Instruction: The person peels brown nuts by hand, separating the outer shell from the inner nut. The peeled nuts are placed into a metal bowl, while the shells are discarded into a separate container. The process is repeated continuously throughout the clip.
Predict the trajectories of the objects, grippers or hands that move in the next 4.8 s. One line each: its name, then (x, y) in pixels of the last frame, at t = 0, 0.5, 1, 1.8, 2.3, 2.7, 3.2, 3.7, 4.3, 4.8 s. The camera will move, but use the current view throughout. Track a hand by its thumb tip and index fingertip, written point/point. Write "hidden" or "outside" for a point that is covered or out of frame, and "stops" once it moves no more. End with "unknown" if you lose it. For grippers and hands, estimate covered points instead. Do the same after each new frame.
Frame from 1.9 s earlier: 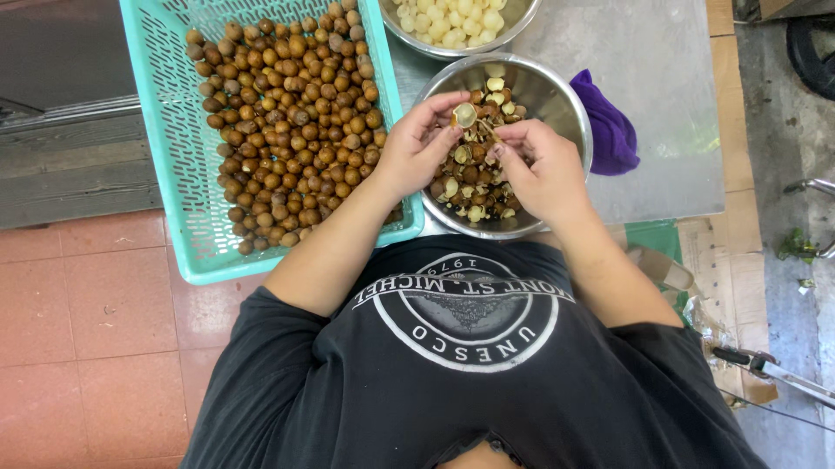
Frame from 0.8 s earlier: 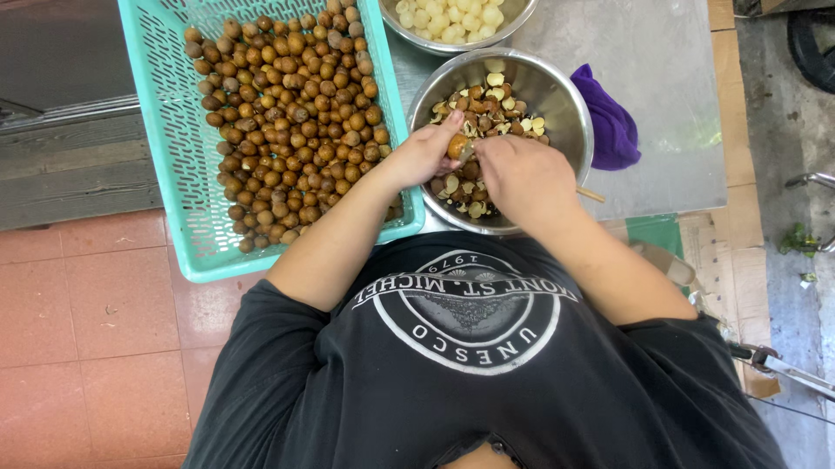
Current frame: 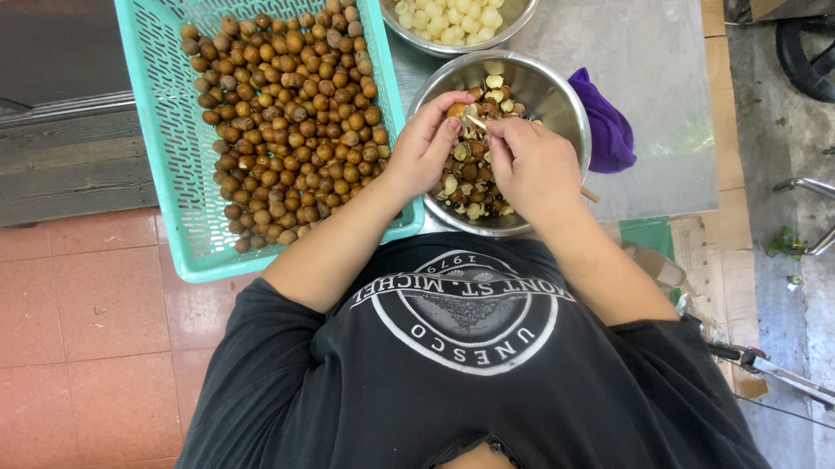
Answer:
thin wooden-handled pitting tool: (480, 125) (476, 128) (583, 184) (585, 186) (483, 146) (486, 142) (509, 123) (503, 117) (492, 122) (554, 78)
round longan fruit: (461, 115) (461, 121) (453, 142) (456, 144) (463, 135) (464, 133) (479, 124) (474, 125) (468, 110) (533, 64)
left hand: (459, 122)/(470, 101) (460, 124)/(472, 108) (451, 108)/(463, 146) (452, 111)/(461, 152) (457, 104)/(453, 150) (459, 114)/(469, 139) (471, 136)/(487, 106) (463, 120)/(473, 107) (445, 104)/(456, 92) (472, 115)/(479, 98)
right hand: (490, 140)/(492, 131) (482, 139)/(483, 132) (479, 155)/(479, 147) (482, 158)/(481, 149) (482, 149)/(479, 157) (491, 147)/(485, 147) (496, 135)/(501, 121) (489, 116)/(491, 113) (498, 136)/(488, 95) (539, 86)/(545, 51)

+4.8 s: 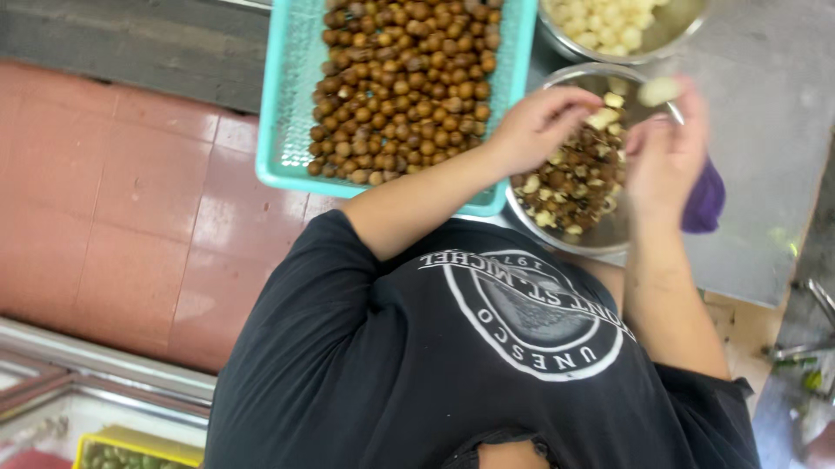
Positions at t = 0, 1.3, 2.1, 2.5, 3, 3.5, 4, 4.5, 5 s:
thin wooden-handled pitting tool: (675, 112) (586, 156) (594, 171) (585, 174) (582, 182) (580, 183) (580, 191) (716, 235) (707, 227)
round longan fruit: hidden hidden hidden hidden hidden hidden (460, 97) (579, 120) (584, 125)
left hand: (584, 120)/(597, 105) (364, 107)/(358, 55) (365, 87)/(365, 74) (374, 121)/(378, 96) (379, 148)/(377, 77) (406, 96)/(404, 72) (458, 114)/(464, 86) (572, 123)/(593, 104) (575, 127)/(592, 119)
right hand: (657, 114)/(676, 82) (583, 172)/(576, 149) (592, 186)/(585, 163) (586, 189)/(577, 166) (582, 195)/(573, 173) (580, 197)/(574, 169) (577, 200)/(571, 170) (611, 157)/(614, 113) (607, 153)/(604, 118)

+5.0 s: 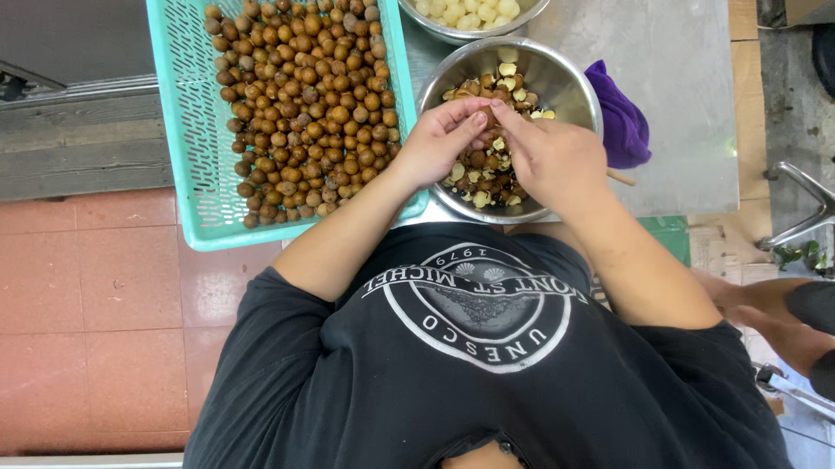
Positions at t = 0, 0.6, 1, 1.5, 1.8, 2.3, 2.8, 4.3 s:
thin wooden-handled pitting tool: (620, 177) (566, 151) (534, 136) (499, 119) (491, 122) (486, 125) (482, 129) (502, 159)
round longan fruit: (485, 116) (477, 123) (485, 138) (479, 111) (477, 114) (470, 120) (470, 122) (469, 139)
left hand: (482, 119)/(496, 105) (471, 115)/(478, 127) (478, 142)/(495, 132) (476, 118)/(486, 90) (476, 121)/(486, 103) (458, 104)/(478, 119) (464, 113)/(472, 124) (460, 108)/(473, 153)
right hand: (511, 136)/(494, 107) (493, 126)/(482, 110) (524, 115)/(516, 94) (511, 136)/(505, 123) (502, 135)/(499, 122) (496, 137)/(497, 125) (490, 141)/(490, 132) (497, 142)/(487, 157)

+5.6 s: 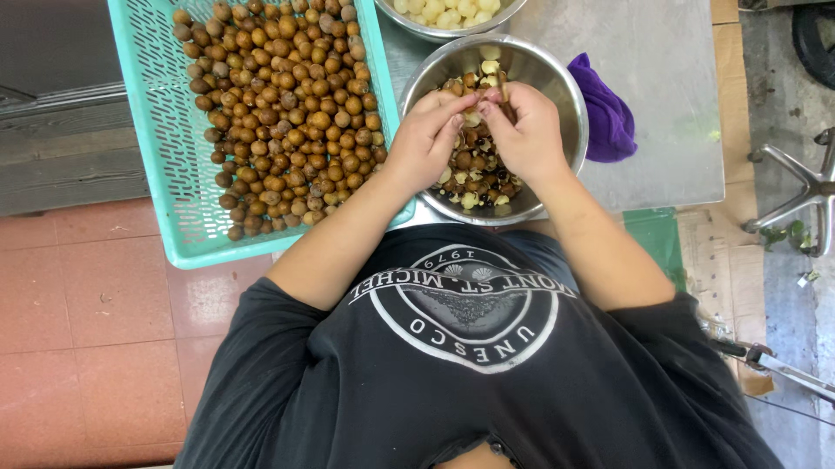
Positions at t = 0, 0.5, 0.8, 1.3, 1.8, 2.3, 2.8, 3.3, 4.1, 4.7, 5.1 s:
thin wooden-handled pitting tool: (505, 99) (530, 102) (514, 128) (485, 148) (587, 178) (597, 175) (565, 164) (529, 145) (479, 119) (468, 126) (472, 132)
round longan fruit: hidden hidden hidden (378, 115) (449, 108) (457, 118) (459, 112) (468, 119) (460, 104) (462, 120) (460, 126)
left hand: (458, 120)/(476, 96) (451, 153)/(453, 108) (338, 128)/(350, 118) (381, 129)/(375, 106) (435, 115)/(450, 90) (448, 122)/(460, 101) (449, 111)/(452, 99) (462, 126)/(474, 109) (452, 117)/(457, 88) (454, 114)/(465, 115) (456, 99)/(455, 140)
right hand: (484, 105)/(485, 99) (510, 120)/(518, 109) (502, 152)/(510, 109) (490, 156)/(477, 135) (479, 144)/(460, 105) (484, 146)/(463, 107) (474, 127)/(462, 96) (516, 119)/(514, 93) (484, 128)/(479, 122) (477, 138)/(484, 133) (475, 139)/(479, 135)

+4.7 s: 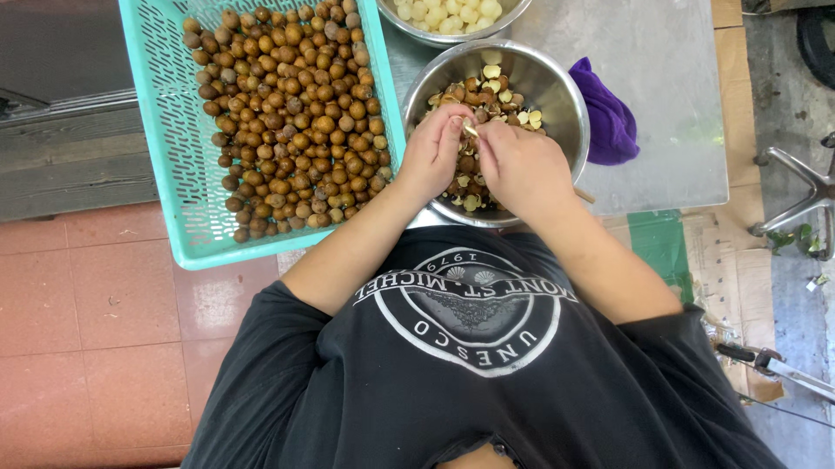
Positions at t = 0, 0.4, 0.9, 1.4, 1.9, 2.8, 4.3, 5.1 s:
thin wooden-handled pitting tool: (472, 132) (476, 138) (500, 123) (615, 175) (489, 130) (507, 115) (498, 112) (544, 74)
round longan fruit: (466, 126) (464, 131) (483, 118) (487, 122) (475, 115) (488, 111) (477, 65) (492, 93)
left hand: (458, 120)/(469, 121) (460, 105)/(459, 145) (481, 115)/(484, 110) (484, 94)/(469, 139) (473, 85)/(469, 138) (475, 120)/(493, 83) (459, 76)/(471, 47) (488, 99)/(487, 83)
right hand: (481, 144)/(488, 139) (479, 145)/(483, 141) (504, 129)/(511, 125) (505, 131)/(508, 126) (495, 125)/(486, 143) (497, 121)/(501, 105) (515, 63)/(508, 63) (510, 92)/(516, 75)

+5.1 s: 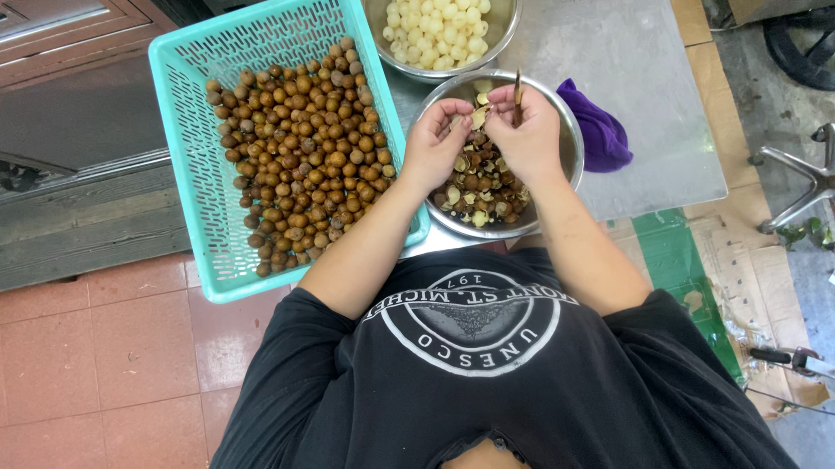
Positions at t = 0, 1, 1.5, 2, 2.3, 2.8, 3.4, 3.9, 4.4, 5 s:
thin wooden-handled pitting tool: (518, 99) (522, 105) (516, 105) (489, 117) (501, 115) (497, 125) (494, 127) (525, 102) (529, 147) (479, 177)
round longan fruit: (474, 120) (470, 134) (465, 121) (473, 114) (478, 130) (474, 141) (476, 130) (454, 125) hidden hidden
left hand: (471, 126)/(469, 112) (470, 134)/(480, 122) (467, 124)/(478, 108) (467, 122)/(476, 112) (472, 137)/(478, 118) (477, 144)/(484, 116) (475, 127)/(484, 127) (455, 121)/(465, 107) (345, 76)/(350, 72) (332, 140)/(337, 121)
right hand: (490, 117)/(493, 102) (494, 116)/(507, 105) (486, 122)/(499, 96) (482, 121)/(487, 114) (481, 139)/(483, 119) (490, 131)/(493, 126) (484, 127)/(489, 121) (507, 107)/(507, 107) (521, 170)/(517, 128) (480, 180)/(464, 160)

